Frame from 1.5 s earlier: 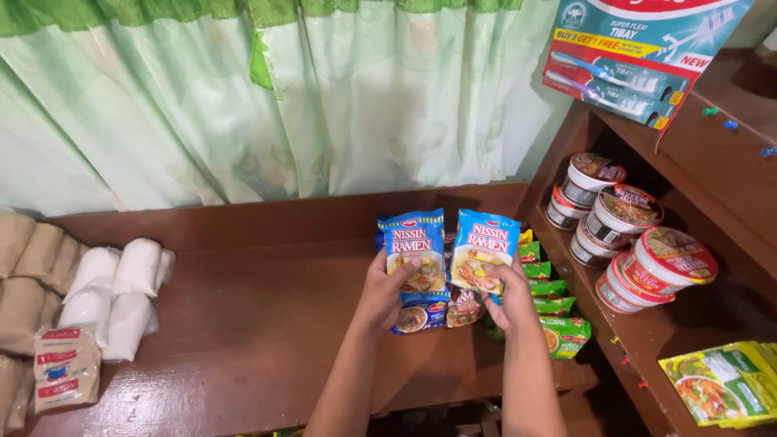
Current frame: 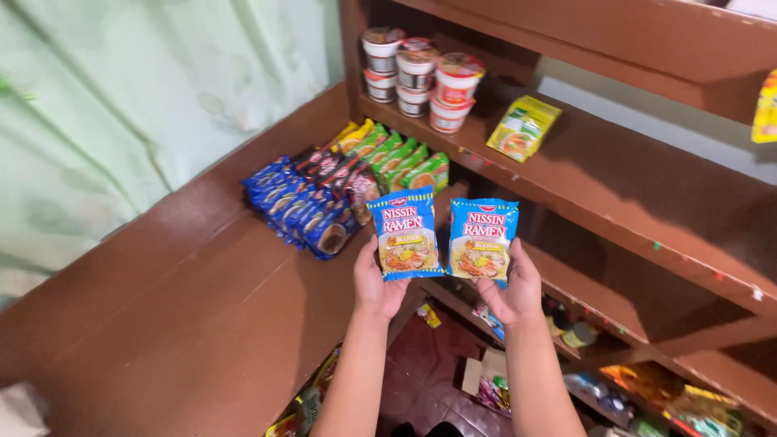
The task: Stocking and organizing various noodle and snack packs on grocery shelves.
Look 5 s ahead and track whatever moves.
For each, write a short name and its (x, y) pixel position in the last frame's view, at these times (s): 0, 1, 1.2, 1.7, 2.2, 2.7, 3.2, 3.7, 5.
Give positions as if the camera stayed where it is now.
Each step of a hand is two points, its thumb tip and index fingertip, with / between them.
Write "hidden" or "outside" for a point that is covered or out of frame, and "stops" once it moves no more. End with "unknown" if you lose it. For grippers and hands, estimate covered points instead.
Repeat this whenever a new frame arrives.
light blue Nissin Ramen pack: (407, 234) (593, 302) (649, 339) outside outside outside outside outside outside
light blue Nissin Ramen pack: (481, 240) (707, 358) outside outside outside outside outside outside outside
left hand: (374, 238)/(396, 228) (587, 301)/(615, 301) (649, 340)/(680, 343) outside outside outside outside outside outside
right hand: (518, 240)/(487, 231) outside/(747, 353) outside outside outside outside unknown

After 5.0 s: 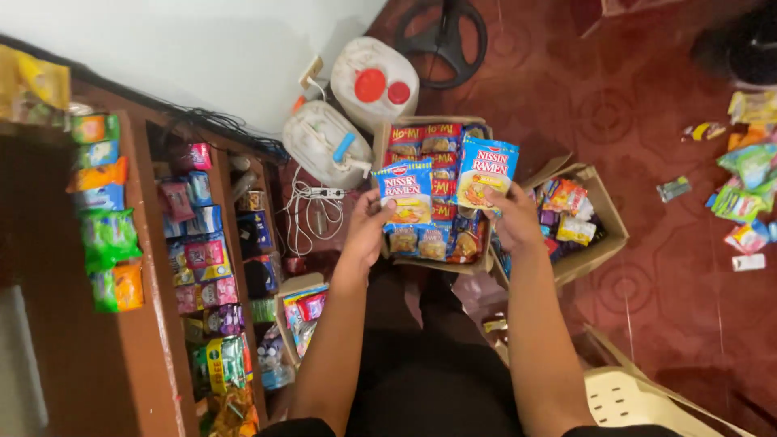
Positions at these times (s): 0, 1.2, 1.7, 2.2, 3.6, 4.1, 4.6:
light blue Nissin Ramen pack: (406, 194) (400, 215) (403, 202) stops
light blue Nissin Ramen pack: (486, 175) (432, 197) (424, 200) stops
left hand: (393, 202)/(389, 191) (402, 208)/(402, 185) (391, 214)/(394, 200) (388, 196)/(394, 204) (332, 162)/(368, 153) (281, 186)/(320, 158) (222, 370)/(238, 319)
right hand: (487, 191)/(489, 177) (429, 212)/(423, 194) (428, 217)/(439, 198) (419, 212)/(420, 204) (453, 180)/(419, 165) (444, 161)/(397, 149) (347, 235)/(303, 246)

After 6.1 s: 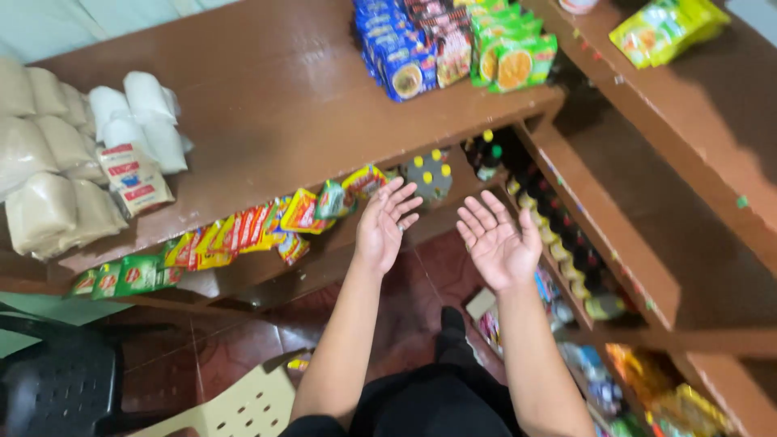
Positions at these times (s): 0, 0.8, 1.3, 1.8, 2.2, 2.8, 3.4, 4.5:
dark blue Lucky Me beef noodle pack: hidden hidden (406, 58) (389, 68) (379, 76) (375, 66) (383, 69) (371, 87)
dark blue Lucky Me beef noodle pack: (410, 78) (412, 67) (418, 69) (407, 74) (425, 76) (442, 69) (448, 67) (456, 86)
left hand: (380, 193)/(400, 180) (408, 84)/(370, 72) (422, 83)/(389, 71) (411, 78)/(382, 70) (391, 79)/(371, 70) (370, 71)/(363, 65) (375, 72)/(369, 66) (355, 87)/(364, 75)
right hand: (528, 208)/(485, 194) (427, 90)/(431, 74) (422, 99)/(431, 77) (418, 95)/(436, 64) (418, 92)/(431, 74) (448, 73)/(441, 64) (458, 70)/(447, 68) (504, 93)/(472, 71)

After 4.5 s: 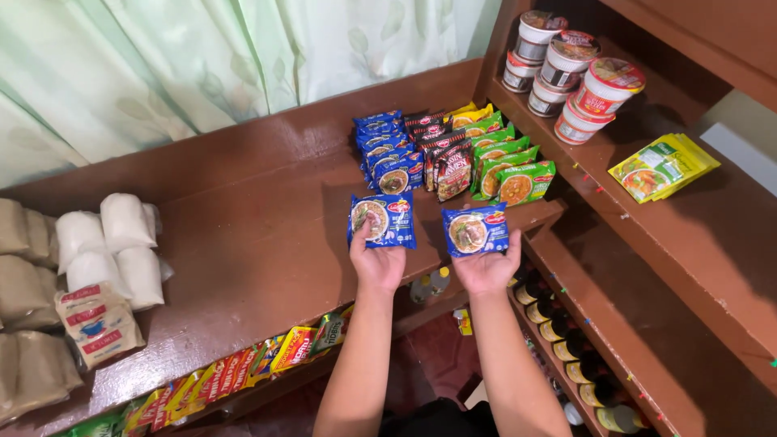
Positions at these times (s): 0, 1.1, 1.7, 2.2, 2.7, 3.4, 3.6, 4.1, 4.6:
dark blue Lucky Me beef noodle pack: (381, 221) (501, 280) (634, 412) outside outside outside outside outside hidden
dark blue Lucky Me beef noodle pack: (476, 231) (581, 330) outside outside outside outside hidden hidden hidden
left hand: (365, 223)/(373, 206) (449, 263)/(495, 253) (578, 370)/(630, 372) outside outside outside outside unknown
right hand: (520, 230)/(485, 204) (627, 357)/(610, 311) outside outside outside unknown

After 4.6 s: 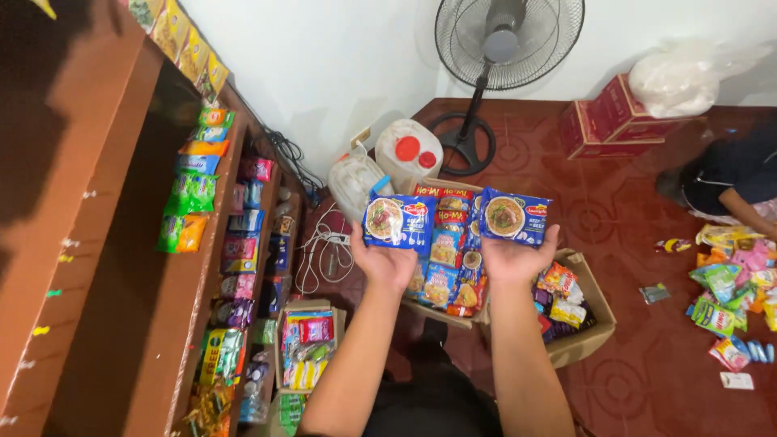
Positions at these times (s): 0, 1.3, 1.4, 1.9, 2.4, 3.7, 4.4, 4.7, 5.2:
dark blue Lucky Me beef noodle pack: (398, 222) (492, 234) (485, 240) (466, 274) (468, 254) (479, 243) stops
dark blue Lucky Me beef noodle pack: (515, 217) (537, 266) (520, 285) (468, 303) (488, 267) hidden (476, 274) stops
left hand: (353, 222)/(384, 200) (492, 223)/(489, 218) (487, 231)/(483, 227) (469, 269)/(464, 264) (467, 249)/(463, 244) (470, 212)/(469, 207) (456, 194)/(459, 195) (456, 183)/(458, 182) (455, 155)/(462, 154)
right hand: (559, 225)/(531, 196) (534, 285)/(539, 281) (514, 300)/(521, 297) (456, 312)/(458, 321) (471, 261)/(471, 265) (487, 222)/(479, 223) (474, 193)/(463, 186) (473, 180)/(460, 170) (487, 164)/(474, 157)

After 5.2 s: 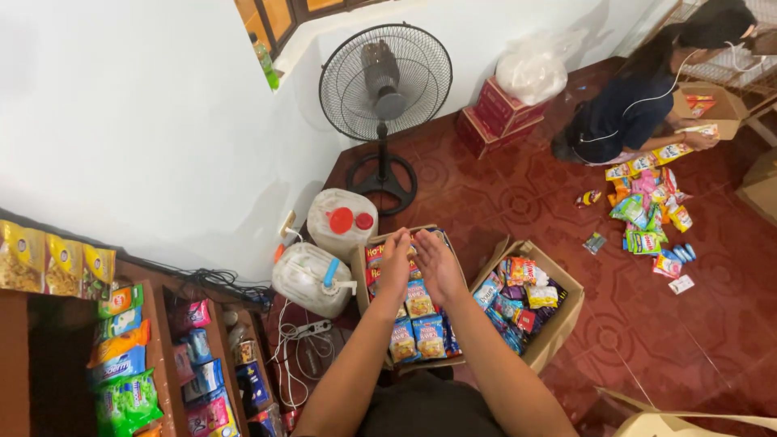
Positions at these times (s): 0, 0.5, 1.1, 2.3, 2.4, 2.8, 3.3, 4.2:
left hand: (403, 235)/(407, 228) (399, 234)/(396, 238) (421, 240)/(420, 231) outside outside outside outside outside
right hand: (436, 235)/(420, 229) (434, 239)/(423, 235) (458, 230)/(442, 229) outside outside outside outside outside

